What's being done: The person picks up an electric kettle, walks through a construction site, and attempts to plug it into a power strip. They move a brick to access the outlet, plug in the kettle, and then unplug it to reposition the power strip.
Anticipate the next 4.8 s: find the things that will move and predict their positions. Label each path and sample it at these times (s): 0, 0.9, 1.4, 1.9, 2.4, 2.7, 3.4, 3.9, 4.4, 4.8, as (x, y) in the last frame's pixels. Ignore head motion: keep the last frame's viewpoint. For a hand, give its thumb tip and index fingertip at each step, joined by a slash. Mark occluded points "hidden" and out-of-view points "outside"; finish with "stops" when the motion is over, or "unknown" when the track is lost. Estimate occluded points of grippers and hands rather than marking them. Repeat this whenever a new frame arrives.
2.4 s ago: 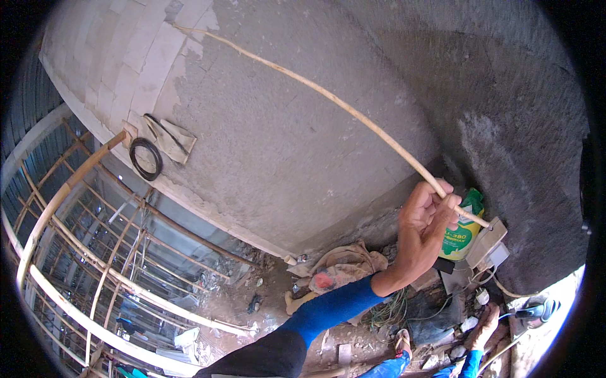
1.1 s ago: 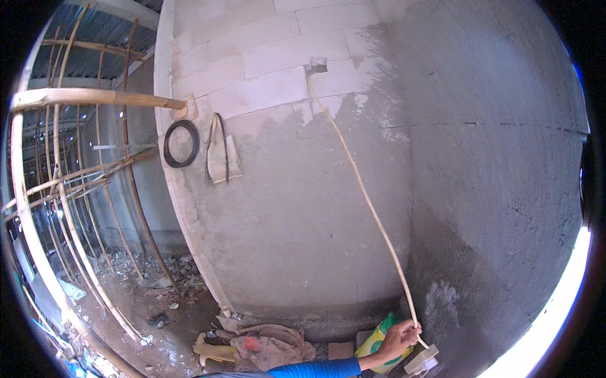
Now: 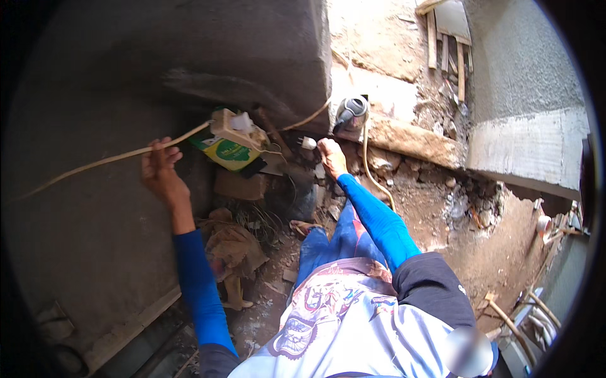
beige power strip with cable: (237, 130) (235, 150) (214, 146) stops
left hand: (157, 143)/(159, 139) (161, 175)/(157, 162) (312, 242)/(306, 239) (339, 264)/(326, 260) (316, 262)/(312, 255) (290, 248)/(287, 245) (287, 216)/(282, 208) (286, 234)/(284, 231) (308, 238)/(304, 233) (303, 243)/(300, 238)
right hand: (320, 148)/(320, 147) (328, 153)/(329, 152) (353, 153)/(352, 144) (340, 178)/(342, 176) (350, 174)/(350, 170) (340, 166)/(342, 164) (316, 155)/(318, 152) (315, 145)/(316, 144) (326, 145)/(324, 144) (328, 154)/(327, 152)

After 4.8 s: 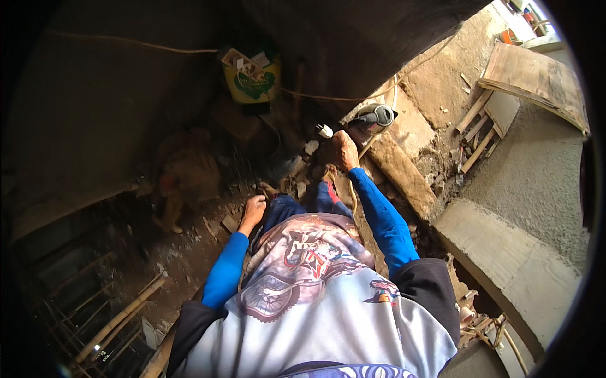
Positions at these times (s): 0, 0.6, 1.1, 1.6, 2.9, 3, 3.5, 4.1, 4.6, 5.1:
left hand: (265, 202)/(264, 197) (311, 190)/(311, 184) (289, 219)/(289, 215) (305, 174)/(306, 169) (316, 138)/(321, 141) (316, 138)/(320, 139) (320, 130)/(323, 128) (331, 125)/(332, 124) (350, 123)/(350, 122) (347, 124)/(350, 125)
right hand: (335, 140)/(336, 138) (320, 135)/(318, 126) (315, 148)/(315, 141) (312, 137)/(312, 132) (358, 126)/(365, 120) (360, 131)/(368, 121) (368, 126)/(374, 125) (384, 146)/(384, 144) (368, 124)/(372, 127) (375, 131)/(378, 135)

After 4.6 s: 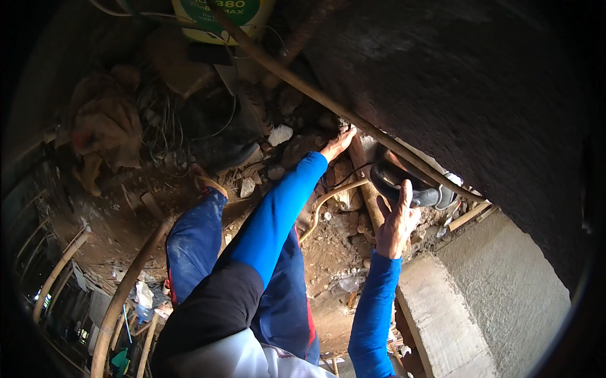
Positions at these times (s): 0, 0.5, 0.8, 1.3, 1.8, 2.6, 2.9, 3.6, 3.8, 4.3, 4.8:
steel electric kettle with black handle: (413, 178) (419, 177) (423, 189) (437, 226) (409, 216) (405, 209) stops
round black kettle base with cord and plug: hidden (388, 148) (393, 156) (401, 167) (394, 202) (350, 202) stops
white concrete brick: (367, 151) (367, 151) (367, 151) (367, 151) (367, 151) (367, 151) (367, 151) (372, 136) (371, 136) (324, 172) (232, 165)
left hand: (355, 129)/(353, 123) (351, 129)/(353, 129) (351, 129)/(351, 131) (332, 177)/(330, 174) (352, 229)/(352, 229) (315, 170)/(310, 176) (341, 109)/(330, 111) (366, 112)/(363, 117) (368, 115)/(364, 117) (300, 162)/(306, 159) (192, 169)/(209, 163)
right hand: (409, 182)/(407, 181) (410, 196)/(408, 197) (420, 212)/(415, 209) (427, 246)/(423, 241) (395, 222)/(392, 222) (389, 215)/(385, 218) (387, 218)/(385, 228) (385, 161)/(383, 159) (391, 153)/(390, 148) (345, 193)/(353, 186) (258, 174)/(271, 158)

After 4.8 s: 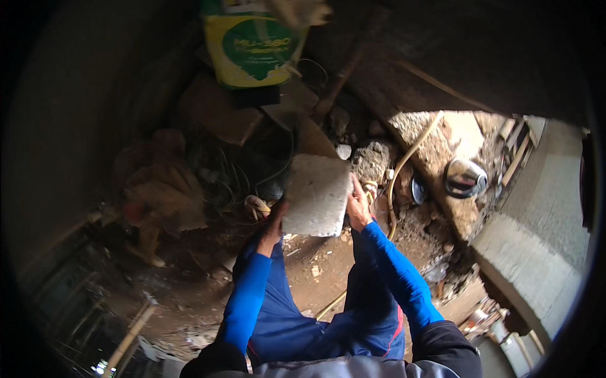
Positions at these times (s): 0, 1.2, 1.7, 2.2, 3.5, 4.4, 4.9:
white concrete brick: (316, 189) (221, 146) (223, 147) (223, 147) (225, 139) (232, 124) (232, 124)
left hand: (284, 201)/(294, 194) (204, 168)/(214, 156) (206, 169)/(216, 159) (206, 169)/(216, 159) (207, 158)/(217, 151) (267, 188)/(252, 179) (265, 151)/(264, 138)
right hand: (342, 190)/(347, 174) (251, 120)/(250, 112) (297, 102)/(293, 95) (297, 89)/(296, 84) (246, 128)/(241, 115) (363, 259)/(372, 253) (382, 134)/(380, 120)

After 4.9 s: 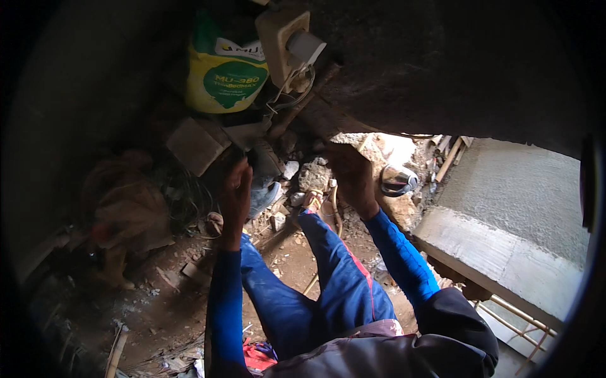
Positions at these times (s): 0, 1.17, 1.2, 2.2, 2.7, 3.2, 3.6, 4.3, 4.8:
steel electric kettle with black handle: (399, 180) (399, 180) (399, 180) (399, 180) (399, 180) (401, 180) (409, 184) (279, 168) (203, 146)
round black kettle base with cord and plug: (358, 194) (358, 194) (358, 194) (358, 194) (358, 194) (354, 193) (360, 199) (220, 167) (191, 157)
beige power strip with cable: (284, 45) (324, 58) (329, 57) (288, 64) stops
left hand: (250, 170)/(246, 160) (290, 66)/(302, 33) (291, 65)/(302, 33) (225, 159)/(216, 140) (326, 205)/(325, 199) (345, 198)/(341, 199) (344, 207)/(343, 207) (211, 185)/(209, 180) (194, 163)/(193, 158)
right hand: (332, 156)/(330, 148) (330, 59)/(332, 52) (334, 66)/(336, 53) (280, 153)/(283, 156) (372, 196)/(376, 200) (393, 187)/(391, 190) (402, 201)/(401, 198) (297, 208)/(293, 198) (228, 172)/(223, 167)

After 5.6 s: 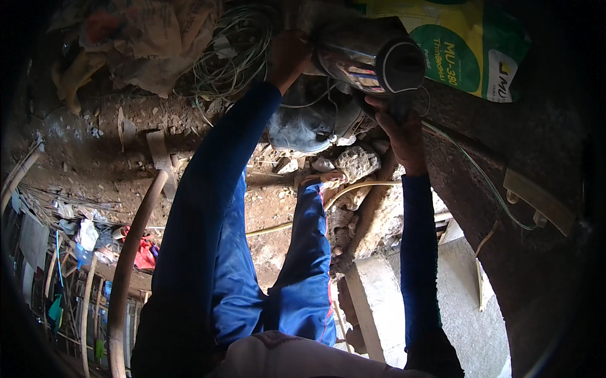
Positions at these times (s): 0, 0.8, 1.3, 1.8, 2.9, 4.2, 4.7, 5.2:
steel electric kettle with black handle: (369, 59) (364, 58) (368, 54) (370, 54) (375, 47) (374, 51) (362, 50) (344, 46)
left hand: (311, 42)/(307, 38) (317, 49)/(313, 51) (325, 52)/(317, 52) (318, 51)/(318, 48) (321, 50)/(317, 47) (328, 75)/(326, 70) (329, 124)/(327, 123) (348, 137)/(352, 135)
right hand: (379, 116)/(376, 102) (336, 98)/(340, 87) (385, 108)/(378, 96) (370, 111)/(366, 99) (400, 100)/(398, 87) (392, 102)/(391, 86) (374, 94)/(378, 86) (360, 180)/(370, 166)

